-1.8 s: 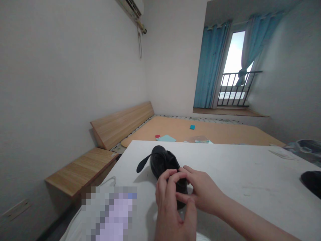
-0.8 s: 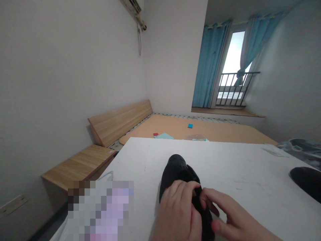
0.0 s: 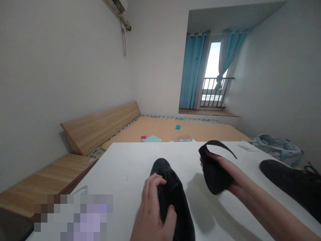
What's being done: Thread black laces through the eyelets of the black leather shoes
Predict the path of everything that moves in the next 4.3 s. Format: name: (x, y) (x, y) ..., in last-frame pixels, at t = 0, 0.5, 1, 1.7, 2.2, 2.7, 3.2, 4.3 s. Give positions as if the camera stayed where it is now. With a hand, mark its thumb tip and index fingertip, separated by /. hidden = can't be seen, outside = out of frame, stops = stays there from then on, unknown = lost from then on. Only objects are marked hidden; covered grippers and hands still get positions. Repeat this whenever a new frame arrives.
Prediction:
black leather shoe: (172, 199) (171, 197) (171, 209) (172, 203) (177, 211) (176, 209) (172, 208) (172, 207)
black insole: (215, 167) (212, 216) (212, 216) (212, 216) (212, 216) (205, 202) (206, 205) (215, 203)
black shoelace: hidden (157, 178) (151, 180) (190, 161) (229, 187) (238, 187) stops
left hand: (164, 205)/(164, 183) (153, 191)/(157, 181) (144, 181)/(147, 184) (150, 188)/(156, 183) (170, 188)/(174, 179) (172, 176)/(171, 185) (162, 177)/(167, 170) (151, 191)/(167, 185)
right hand: (202, 155)/(198, 160) (211, 193)/(205, 176) (153, 199)/(158, 188) (188, 152)/(191, 160) (224, 179)/(227, 183) (215, 206)/(214, 209) (236, 204)/(252, 223) (217, 214)/(202, 194)

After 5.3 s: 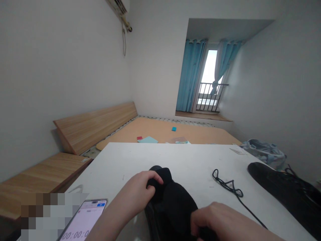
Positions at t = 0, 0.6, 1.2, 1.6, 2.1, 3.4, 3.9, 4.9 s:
black leather shoe: (165, 204) (162, 203) (162, 206) (160, 208) (156, 212) (162, 214) (164, 216) (162, 214)
black insole: (185, 213) (200, 223) (180, 222) (194, 234) hidden hidden hidden hidden
right hand: (205, 237)/(191, 239) (184, 218)/(186, 230) (187, 233)/(184, 218) (176, 223)/(179, 233) (169, 222)/(161, 211) (164, 222)/(154, 215) (147, 209)/(144, 203) (176, 225)/(174, 227)

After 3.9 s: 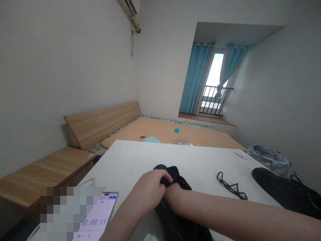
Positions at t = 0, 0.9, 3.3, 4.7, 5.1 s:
black leather shoe: (173, 211) (174, 208) (174, 204) (175, 208) (179, 196)
left hand: (158, 188)/(172, 182) (159, 186)/(171, 181) (159, 185)/(172, 182) (165, 183)/(175, 181) (187, 207)/(187, 204)
right hand: (154, 204)/(152, 199) (188, 218)/(185, 220) outside/(196, 238) (180, 214)/(176, 218) (250, 211)/(247, 208)

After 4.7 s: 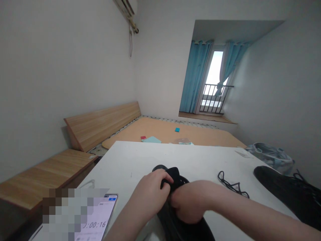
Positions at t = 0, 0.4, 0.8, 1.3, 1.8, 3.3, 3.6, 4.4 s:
black leather shoe: (176, 209) (180, 196) (180, 197) (182, 197) (184, 197) (181, 202) stops
black shoelace: (232, 186) (232, 186) (249, 185) (242, 182) (217, 166) (162, 163) (164, 163) (187, 146)
left hand: (165, 184)/(174, 182) (187, 208)/(187, 205) (191, 220)/(188, 205) unknown
right hand: (180, 216)/(176, 219) (252, 211)/(249, 208) (253, 205)/(247, 205) (239, 191)/(238, 194) (205, 160)/(209, 167) (170, 166)/(166, 163) (164, 165)/(165, 169) (187, 139)/(188, 147)

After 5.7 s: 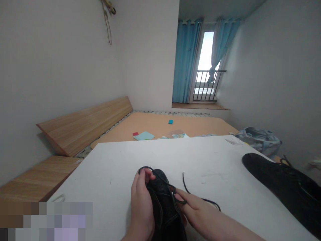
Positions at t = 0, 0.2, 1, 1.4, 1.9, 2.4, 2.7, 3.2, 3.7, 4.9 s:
black leather shoe: (166, 206) (181, 198) (185, 173) (185, 173) (188, 181) (188, 180) (189, 181) (191, 183) (192, 182) (191, 178)
black shoelace: (180, 196) (181, 173) (188, 139) (188, 133) (200, 159) (206, 179) (209, 182) (212, 182) (212, 183) (179, 135)
right hand: (172, 197)/(166, 201) (185, 179)/(175, 180) (236, 142)/(236, 138) (239, 148)/(236, 138) (204, 156)/(209, 167) (198, 162)/(204, 171) (197, 166)/(202, 172) (202, 173)/(207, 177) (200, 168)/(205, 172) (203, 158)/(204, 168)

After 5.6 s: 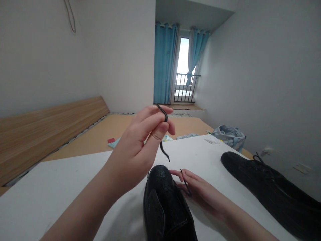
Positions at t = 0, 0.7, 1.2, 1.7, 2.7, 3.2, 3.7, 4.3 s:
black leather shoe: (167, 206) (178, 209) (176, 207) (175, 209) (175, 209) (175, 209) (175, 211) (174, 228)
black shoelace: (164, 147) (182, 128) (166, 141) (174, 159) (173, 172) (187, 185) (175, 181) (186, 200)
left hand: (166, 124)/(172, 137) (180, 137)/(185, 151) (166, 149)/(165, 152) (163, 141)/(164, 142) (159, 149)/(162, 147) (164, 170)/(171, 179) (170, 179)/(167, 186) (177, 187)/(173, 191)
right hand: (181, 172)/(173, 173) (180, 170)/(183, 179) (182, 169)/(185, 178) (189, 164)/(188, 170) (195, 163)/(197, 165) (193, 165)/(193, 164) (179, 184)/(173, 185) (177, 182)/(183, 195)

